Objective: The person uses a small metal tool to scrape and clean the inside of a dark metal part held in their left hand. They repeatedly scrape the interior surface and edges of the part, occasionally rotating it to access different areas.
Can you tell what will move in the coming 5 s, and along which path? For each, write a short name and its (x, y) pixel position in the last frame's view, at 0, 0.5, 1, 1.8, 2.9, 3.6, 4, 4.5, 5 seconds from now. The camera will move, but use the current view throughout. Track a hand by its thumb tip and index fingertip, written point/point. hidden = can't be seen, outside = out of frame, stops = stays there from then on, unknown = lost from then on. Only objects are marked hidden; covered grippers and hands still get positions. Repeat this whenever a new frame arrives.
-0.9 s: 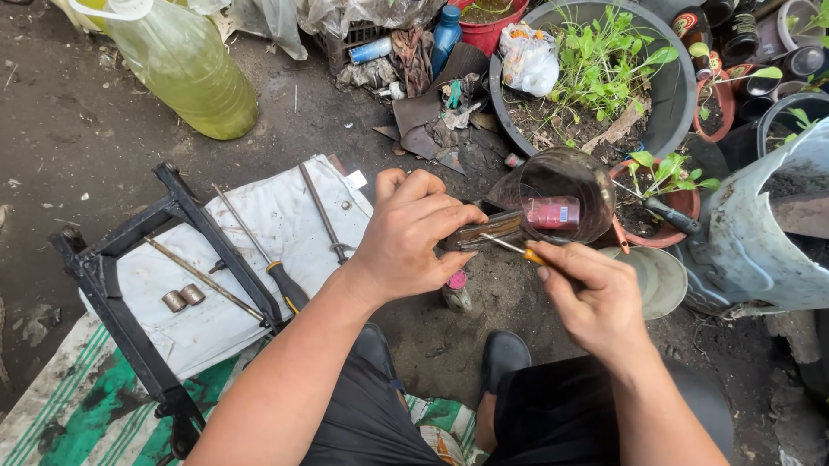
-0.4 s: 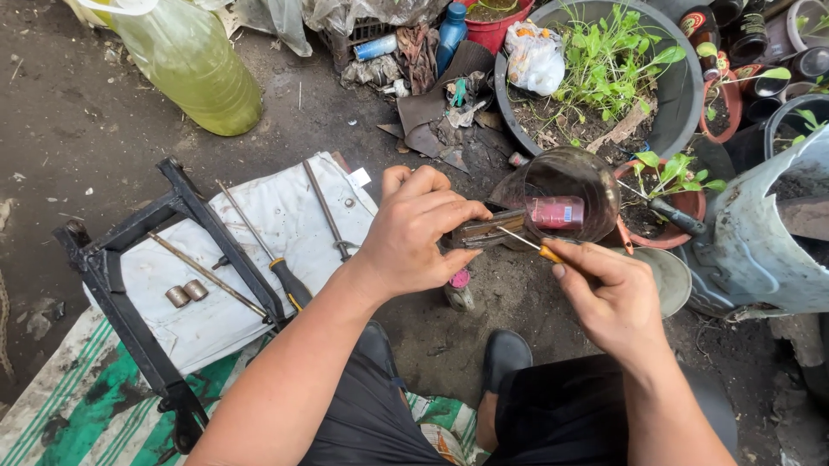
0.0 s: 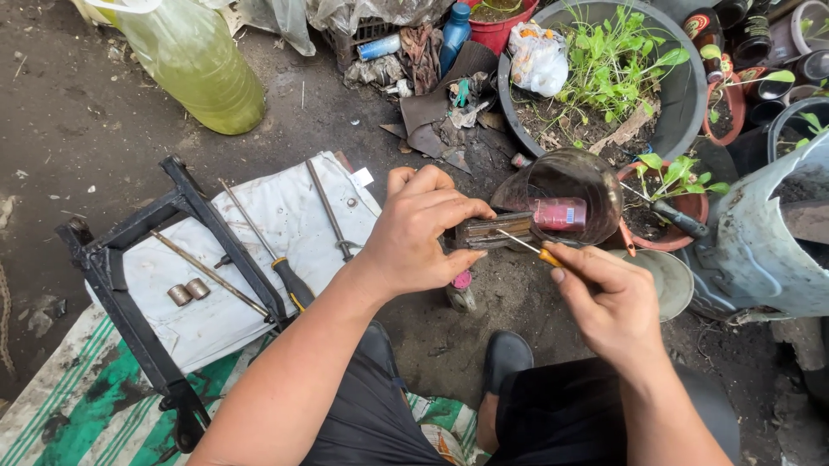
dark slotted metal part: (492, 232) (494, 233) (491, 233) (494, 239) (495, 248) (493, 253) (491, 251) (495, 239) (488, 231)
small orange-handled pick tool: (545, 255) (535, 261) (549, 262) (547, 259) (551, 270) (545, 273) (525, 267) (591, 209) (567, 232)
left hand: (487, 248)/(489, 216) (492, 248)/(495, 219) (489, 249)/(492, 220) (487, 256)/(490, 225) (484, 264)/(497, 234) (482, 267)/(501, 238) (477, 266)/(496, 234) (478, 271)/(503, 191) (484, 252)/(486, 218)
right hand: (557, 272)/(546, 252) (546, 276)/(533, 258) (564, 280)/(551, 262) (563, 274)/(552, 259) (574, 292)/(558, 274) (569, 291)/(553, 275) (547, 288)/(531, 271) (602, 250)/(592, 214) (557, 252)/(577, 247)

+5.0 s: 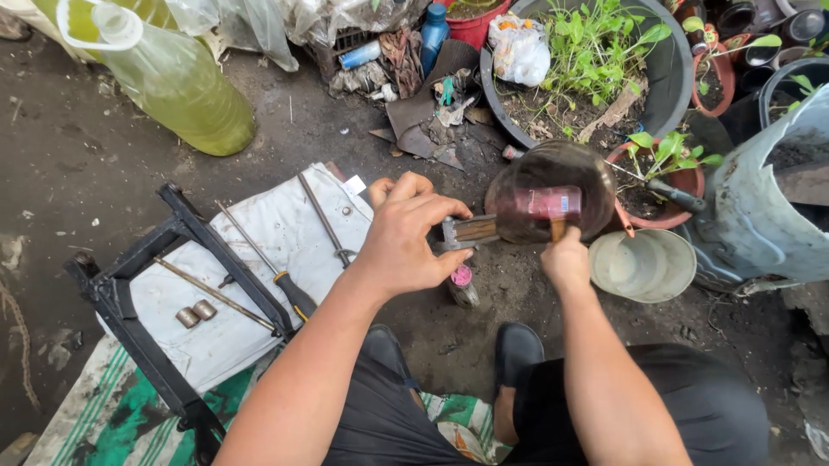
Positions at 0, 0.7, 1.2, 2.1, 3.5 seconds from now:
dark slotted metal part: (469, 232) (479, 241) (473, 234) (427, 196) (419, 171)
small orange-handled pick tool: (557, 224) (601, 223) (592, 231) (536, 229) (317, 245)
left hand: (468, 253)/(466, 219) (469, 265)/(468, 227) (469, 259)/(461, 218) (406, 206)/(406, 219) (414, 182)/(419, 191)
right hand: (549, 245)/(568, 238) (559, 240)/(588, 228) (566, 239)/(566, 253) (535, 254)/(525, 258) (326, 262)/(334, 258)

